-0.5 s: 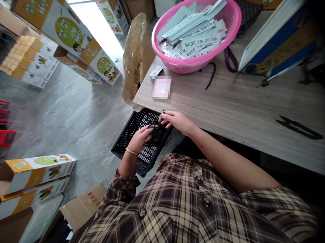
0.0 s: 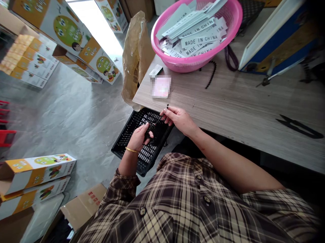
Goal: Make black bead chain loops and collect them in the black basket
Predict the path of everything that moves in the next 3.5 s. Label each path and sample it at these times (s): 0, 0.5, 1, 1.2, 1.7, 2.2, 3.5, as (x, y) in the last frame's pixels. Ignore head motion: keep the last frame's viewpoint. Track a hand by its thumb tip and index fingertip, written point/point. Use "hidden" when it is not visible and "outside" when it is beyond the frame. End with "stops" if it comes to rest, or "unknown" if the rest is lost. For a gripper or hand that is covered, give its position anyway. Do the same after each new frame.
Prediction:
long black bead chain: (154, 130) (154, 130) (155, 130) (155, 131) (155, 132) (154, 127) (146, 128)
left hand: (151, 123)/(154, 127) (151, 125)/(150, 124) (153, 126)/(152, 127) (152, 124)/(152, 127) (154, 130)/(154, 130) (156, 128)/(156, 127) (143, 125)/(141, 119)
right hand: (163, 110)/(160, 116) (168, 108)/(165, 114) (168, 112)/(165, 116) (171, 110)/(167, 115) (169, 112)/(165, 117) (158, 120)/(156, 124) (149, 121)/(148, 124)

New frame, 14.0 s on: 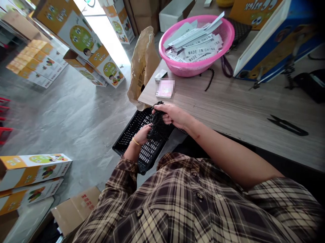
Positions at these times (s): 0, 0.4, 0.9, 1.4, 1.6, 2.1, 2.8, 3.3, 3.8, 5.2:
long black bead chain: (158, 124) (142, 119) (148, 125) (153, 122) (143, 126) (157, 131) (146, 129) (152, 123) (142, 129) (129, 129)
right hand: (155, 108)/(156, 113) (164, 110)/(168, 113) (152, 120)/(160, 117) (155, 116)/(157, 115) (165, 115)/(163, 114) (167, 113)/(166, 113) (171, 122)/(167, 118) (164, 105)/(166, 108) (147, 123)/(144, 117) (158, 105)/(154, 103)

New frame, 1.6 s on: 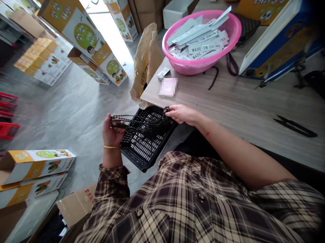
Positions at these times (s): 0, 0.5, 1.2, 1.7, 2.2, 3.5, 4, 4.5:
long black bead chain: (145, 124) (159, 129) (148, 127) (154, 122) (143, 127) (131, 127) (176, 119) (167, 109)
left hand: (110, 114)/(113, 126) (149, 134)/(148, 133) (148, 122)/(148, 114) (146, 124)/(147, 120) (142, 124)/(144, 114) (103, 108)/(102, 102) (172, 131)/(172, 126) (155, 90)/(156, 97)
right hand: (166, 114)/(165, 113) (169, 111)/(167, 112) (173, 121)/(169, 117) (166, 103)/(168, 107) (149, 122)/(146, 115) (159, 103)/(156, 102) unknown

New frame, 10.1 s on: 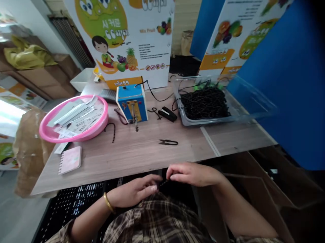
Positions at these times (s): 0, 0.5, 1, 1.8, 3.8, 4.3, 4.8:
long black bead chain: (164, 182) (177, 158) (176, 157) (200, 161) (100, 185) (94, 182) (81, 175)
left hand: (158, 184)/(163, 182) (178, 158)/(174, 165) (178, 155)/(173, 153) (187, 167)/(184, 169) (30, 207)/(36, 204) (29, 194)/(35, 191) (66, 167)/(71, 162)
right hand: (171, 178)/(167, 179) (182, 156)/(180, 155) (178, 159)/(173, 161) (220, 157)/(215, 161) unknown

